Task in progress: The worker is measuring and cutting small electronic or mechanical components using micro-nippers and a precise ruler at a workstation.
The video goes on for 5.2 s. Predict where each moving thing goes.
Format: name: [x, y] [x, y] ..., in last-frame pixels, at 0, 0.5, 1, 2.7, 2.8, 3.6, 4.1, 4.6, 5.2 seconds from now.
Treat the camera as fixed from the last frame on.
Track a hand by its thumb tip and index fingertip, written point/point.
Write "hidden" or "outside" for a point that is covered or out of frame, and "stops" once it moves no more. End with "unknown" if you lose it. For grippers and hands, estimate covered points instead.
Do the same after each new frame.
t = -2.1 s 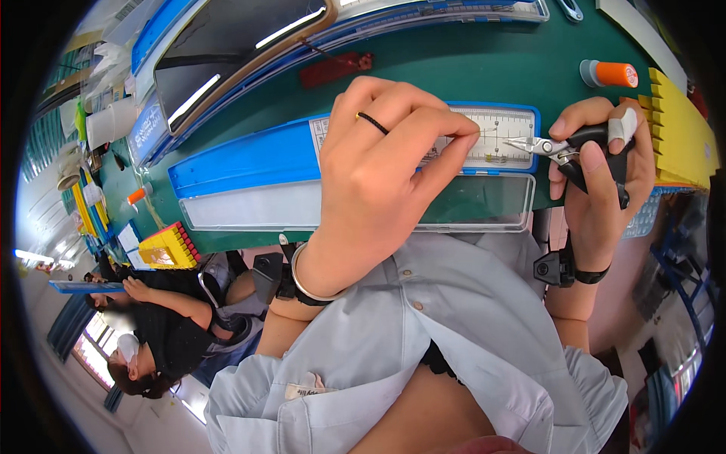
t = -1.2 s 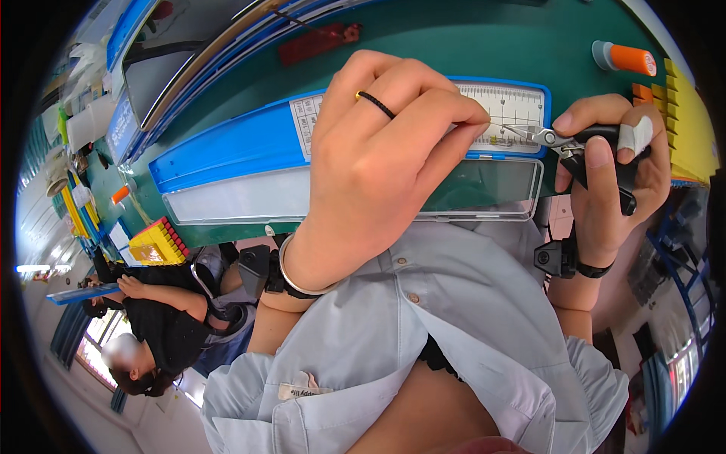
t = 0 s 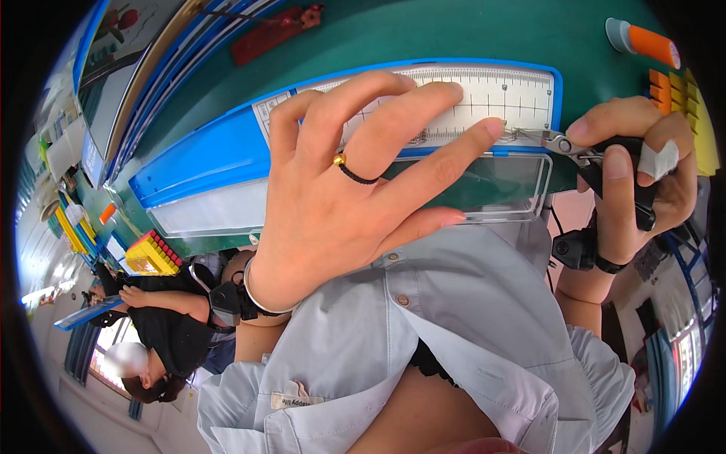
left hand: [462, 220]/[468, 136] [455, 219]/[462, 138] [454, 221]/[468, 139] [429, 193]/[458, 135] [429, 193]/[457, 135] [409, 179]/[453, 137] unknown
right hand: [611, 140]/[645, 162] [612, 138]/[644, 154] [620, 139]/[647, 160] [607, 153]/[644, 176] [608, 152]/[645, 174] [608, 154]/[644, 168] [605, 152]/[643, 167] [606, 149]/[644, 171] [618, 151]/[652, 165]

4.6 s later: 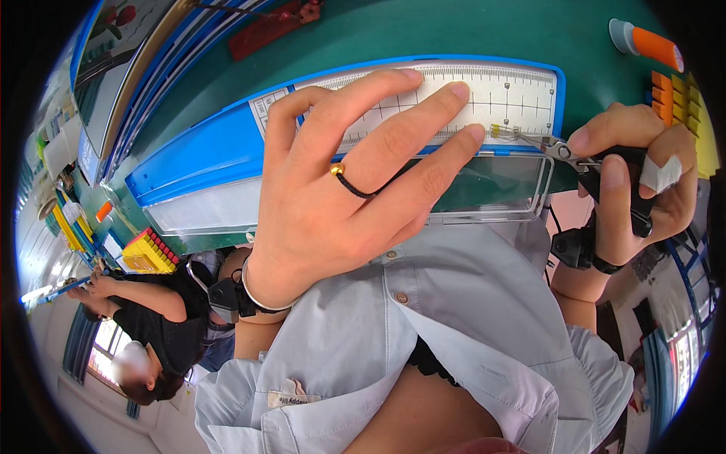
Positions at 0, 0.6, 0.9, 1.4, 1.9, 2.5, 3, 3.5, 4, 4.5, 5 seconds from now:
black-handled pliers: [586, 162] [600, 160] [594, 157] [600, 159] [597, 157] [590, 155] [596, 152] [615, 169] [696, 223] [705, 166] hidden
right hand: [612, 150]/[649, 173] [623, 152]/[656, 168] [617, 146]/[651, 163] [626, 144]/[655, 167] [625, 137]/[653, 164] [618, 140]/[649, 161] [620, 134]/[653, 157] [594, 167]/[642, 173] [701, 207]/[711, 197] unknown

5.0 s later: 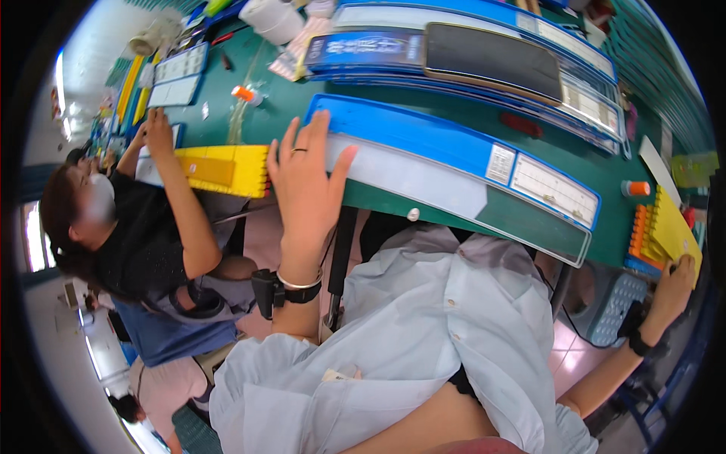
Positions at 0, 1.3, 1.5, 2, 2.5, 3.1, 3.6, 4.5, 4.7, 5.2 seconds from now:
black-handled pliers: [674, 269] hidden [662, 337] [553, 248] [540, 236] [539, 235] [539, 236] [617, 215] [639, 217] [613, 216]
fishing hook with thin line: hidden hidden hidden hidden hidden hidden hidden [544, 187] [558, 174] [549, 184]
fishing hook with thin line: hidden hidden hidden [541, 268] [530, 248] [523, 249] [522, 250] hidden hidden [540, 149]
left hand: [345, 149]/[317, 115] [571, 288]/[550, 297] [450, 192]/[454, 199] [295, 124]/[290, 121] [298, 120]/[294, 120] [302, 124]/[286, 129] [301, 124]/[283, 134] [522, 188]/[536, 151] [535, 177]/[554, 142] [531, 187]/[533, 151]

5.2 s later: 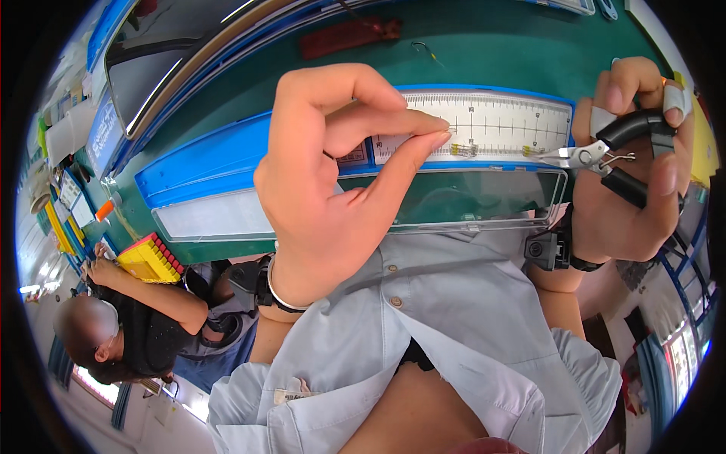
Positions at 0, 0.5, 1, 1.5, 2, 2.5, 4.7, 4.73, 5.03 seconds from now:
black-handled pliers: [610, 157] [543, 132] [548, 139] [536, 137] [540, 153] [549, 158] [548, 156] [548, 156] [542, 155]
fishing hook with thin line: [453, 129] [455, 132] [459, 135] [457, 134] [472, 146] [466, 143] stops
left hand: [424, 135]/[378, 94] [425, 134]/[376, 104] [425, 138]/[376, 110] [424, 136]/[378, 113] [428, 226]/[444, 145] [436, 236]/[434, 148] [414, 210]/[436, 151] [413, 209]/[437, 152] [410, 204]/[437, 151]
right hand: [679, 180]/[661, 111] [548, 130]/[600, 104] [546, 145]/[597, 129] [547, 139]/[594, 130] [555, 133]/[595, 153] [565, 136]/[596, 157] [565, 132]/[598, 159] [565, 132]/[598, 159] [558, 134]/[595, 167]

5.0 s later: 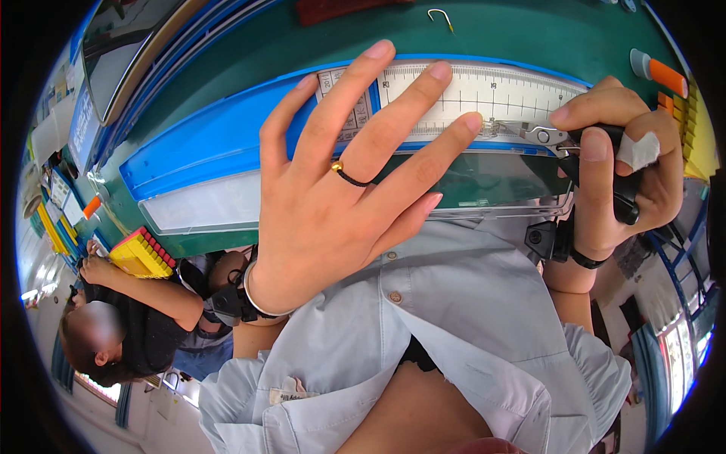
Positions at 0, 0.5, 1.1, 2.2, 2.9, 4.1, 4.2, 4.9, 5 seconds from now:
black-handled pliers: [569, 143] [584, 144] [631, 161] [629, 160] [622, 157] stops
fishing hook with thin line: [442, 16] [442, 16] [549, 127] stops
left hand: [422, 189]/[452, 131] [402, 148]/[400, 108] [524, 120]/[545, 121] [517, 140]/[542, 111] [517, 242]/[517, 131] unknown
right hand: [588, 122]/[622, 160] [600, 126]/[637, 152] [657, 161]/[658, 163] [659, 161]/[652, 150] [645, 157]/[653, 161] [640, 159]/[657, 165] stops

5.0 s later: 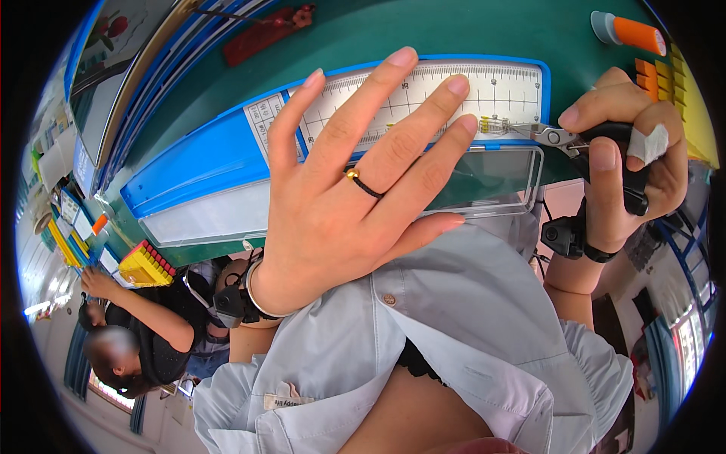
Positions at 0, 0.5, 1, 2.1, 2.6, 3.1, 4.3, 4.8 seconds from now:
right hand: [597, 137]/[633, 149] [602, 137]/[633, 145] [601, 137]/[631, 148] [609, 135]/[631, 146] [596, 129]/[631, 145] [597, 128]/[635, 147] [599, 135]/[633, 141] [595, 120]/[629, 138]

